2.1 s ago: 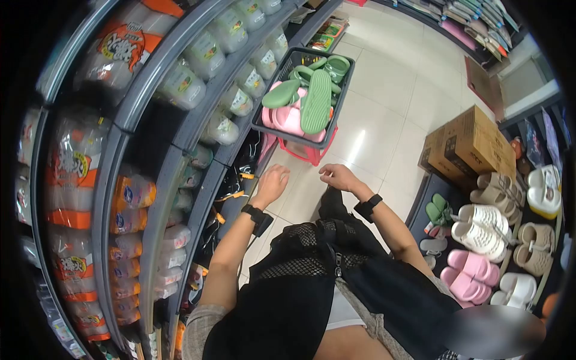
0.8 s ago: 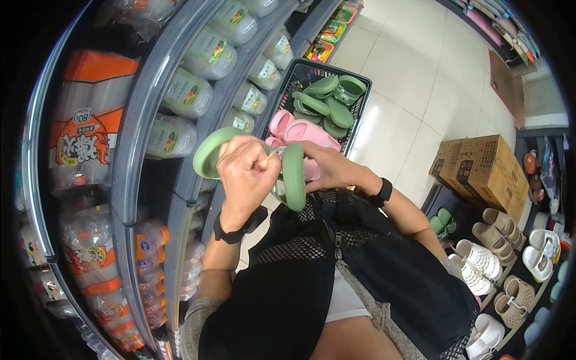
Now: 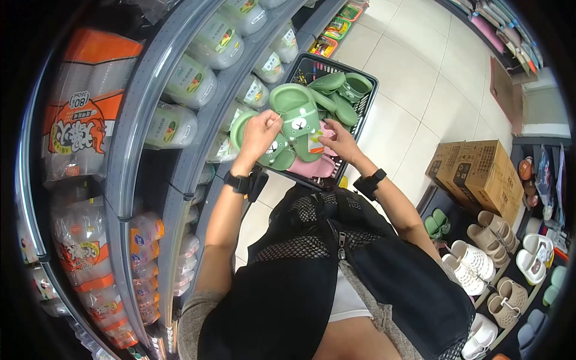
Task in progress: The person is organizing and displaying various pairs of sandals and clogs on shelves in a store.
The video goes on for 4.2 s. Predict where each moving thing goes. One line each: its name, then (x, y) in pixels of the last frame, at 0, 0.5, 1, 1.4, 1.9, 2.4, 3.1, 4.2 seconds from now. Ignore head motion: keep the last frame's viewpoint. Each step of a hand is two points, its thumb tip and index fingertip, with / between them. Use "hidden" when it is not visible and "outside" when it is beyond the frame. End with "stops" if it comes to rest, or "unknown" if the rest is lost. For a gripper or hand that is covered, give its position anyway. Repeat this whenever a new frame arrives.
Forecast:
pair of green bear-face slides: (284, 130) (279, 149) (286, 154) (285, 148) (282, 146) (289, 151) (266, 156) hidden
pair of green bear-face slides: (349, 86) (349, 86) (347, 82) (346, 85) (344, 88) (349, 76) (325, 118) (289, 160)
left hand: (279, 121)/(276, 124) (271, 151)/(273, 152) (287, 163)/(288, 163) (284, 151)/(284, 151) (279, 141)/(280, 137) (286, 137)/(284, 123) (306, 160)/(301, 127) (268, 169)/(270, 162)
right hand: (319, 140)/(326, 121) (333, 121)/(331, 122) (346, 91)/(346, 79) (346, 98)/(344, 84) (343, 95)/(343, 88) (347, 69)/(352, 73) (323, 90)/(334, 96) (285, 133)/(280, 125)

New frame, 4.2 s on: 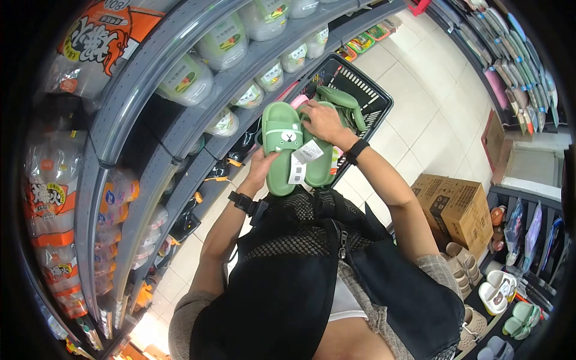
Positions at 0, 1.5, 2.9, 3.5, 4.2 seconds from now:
pair of green bear-face slides: hidden (307, 141) (332, 333) (337, 356) (336, 358)
pair of green bear-face slides: (299, 148) (390, 147) (296, 359) outside outside
left hand: (279, 151)/(281, 145) (293, 119)/(294, 114) (338, 341)/(339, 341) outside outside
right hand: (307, 121)/(303, 112) (413, 165)/(414, 165) outside outside outside

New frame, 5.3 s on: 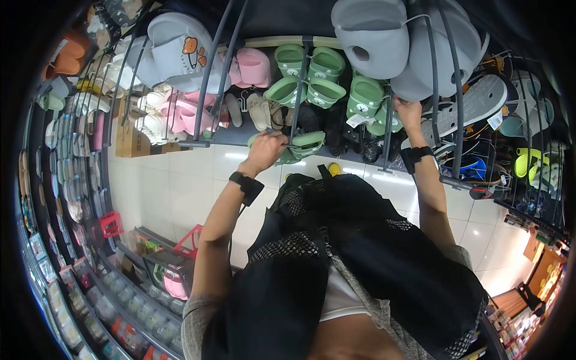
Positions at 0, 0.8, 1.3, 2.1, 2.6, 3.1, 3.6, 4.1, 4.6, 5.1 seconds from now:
pair of green bear-face slides: (290, 147) (290, 141) (300, 121) (307, 109) (307, 109) hidden hidden hidden hidden hidden
pair of green bear-face slides: (159, 271) (159, 271) (159, 271) (159, 271) (159, 271) (159, 271) (159, 271) (160, 273) (154, 275) (154, 297)
left hand: (283, 146)/(283, 146) (288, 140)/(286, 138) (292, 110)/(291, 107) (258, 155)/(257, 148) (250, 269)/(251, 268) (241, 290)/(244, 289) (199, 291)/(201, 291) (188, 302)/(189, 302) (173, 300)/(174, 301) (156, 305)/(165, 311)
right hand: (393, 98)/(395, 96) (314, 143)/(313, 134) (324, 119)/(325, 108) (304, 169)/(304, 161) (268, 206)/(268, 199) (204, 275)/(202, 272) (167, 263)/(167, 261) (155, 271)/(150, 271) (144, 279)/(143, 280) (138, 309)/(140, 312)

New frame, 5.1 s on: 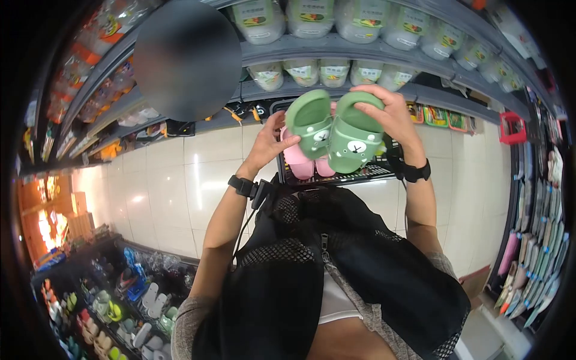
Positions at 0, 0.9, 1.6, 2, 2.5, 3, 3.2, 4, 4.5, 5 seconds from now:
pair of green bear-face slides: (335, 130) (302, 145) (305, 148) (307, 148) (308, 146) (303, 146) (301, 146) (305, 147) (297, 154) hidden
pair of green bear-face slides: (355, 146) (355, 146) (355, 146) (355, 146) (355, 146) (356, 138) (356, 138) (379, 130) (358, 130) (316, 149)
left hand: (298, 138)/(285, 113) (278, 137)/(278, 136) (286, 135)/(281, 121) (299, 122)/(300, 120) (301, 125)/(301, 125) (295, 134)/(294, 133) (294, 131)/(294, 127) (297, 128)/(301, 125) (302, 125)/(302, 125) (258, 136)/(279, 124)
right hand: (358, 104)/(355, 91) (320, 115)/(323, 109) (330, 123)/(335, 114) (332, 132)/(338, 120) (360, 141)/(363, 138) (345, 144)/(357, 130) (346, 142)/(356, 129) (407, 112)/(406, 105) (391, 93)/(379, 82) (290, 117)/(287, 116)

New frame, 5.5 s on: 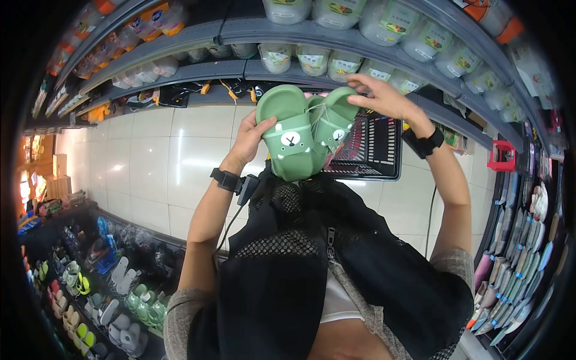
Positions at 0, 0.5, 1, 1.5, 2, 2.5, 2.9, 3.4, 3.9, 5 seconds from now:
pair of green bear-face slides: hidden hidden hidden hidden hidden (302, 135) (305, 136) (307, 138) (270, 136) (128, 262)
pair of green bear-face slides: (308, 130) (300, 133) (303, 137) (302, 135) (308, 134) (370, 136) (394, 139) (396, 143) (394, 123) (128, 191)
left hand: (274, 118)/(277, 109) (269, 117)/(272, 112) (278, 115)/(278, 110) (279, 110)/(278, 105) (289, 107)/(287, 101) (290, 113)/(288, 107) (299, 114)/(300, 106) (301, 111)/(300, 109) (247, 130)/(245, 129) (126, 263)/(125, 263)
right hand: (348, 102)/(346, 82) (331, 125)/(335, 117) (319, 114)/(321, 106) (309, 101)/(311, 100) (321, 113)/(322, 113) (384, 141)/(385, 140) (409, 146)/(409, 144) (414, 146)/(414, 144) (413, 124)/(412, 123) (122, 180)/(123, 179)

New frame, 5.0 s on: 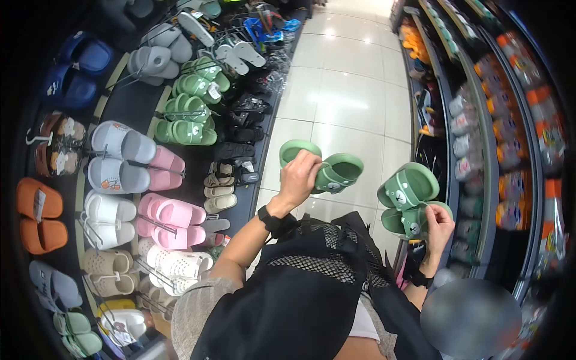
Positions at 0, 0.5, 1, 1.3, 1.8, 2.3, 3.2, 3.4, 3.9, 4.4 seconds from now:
pair of green bear-face slides: (321, 168) (279, 114) (238, 113) (219, 113) (216, 113) (214, 112) (199, 116) (195, 117) (198, 119) (201, 115)
pair of green bear-face slides: (412, 200) (370, 105) (295, 69) (255, 70) (232, 72) (210, 75) stops
left hand: (319, 161)/(319, 160) (270, 101)/(270, 102) (228, 106)/(226, 107) (211, 109)/(210, 110) (208, 112)/(208, 113) (206, 110)/(205, 112) (191, 113)/(191, 115) (185, 116)/(184, 117) (192, 119)/(189, 120) (281, 160)/(280, 163)
right hand: (429, 205)/(430, 204) (377, 94)/(377, 94) (295, 60)/(295, 61) (253, 60)/(253, 62) (227, 63)/(227, 65) (206, 67)/(205, 69) (210, 59)/(211, 61) (216, 58)/(218, 61) (248, 74)/(251, 76) (276, 91)/(276, 91)

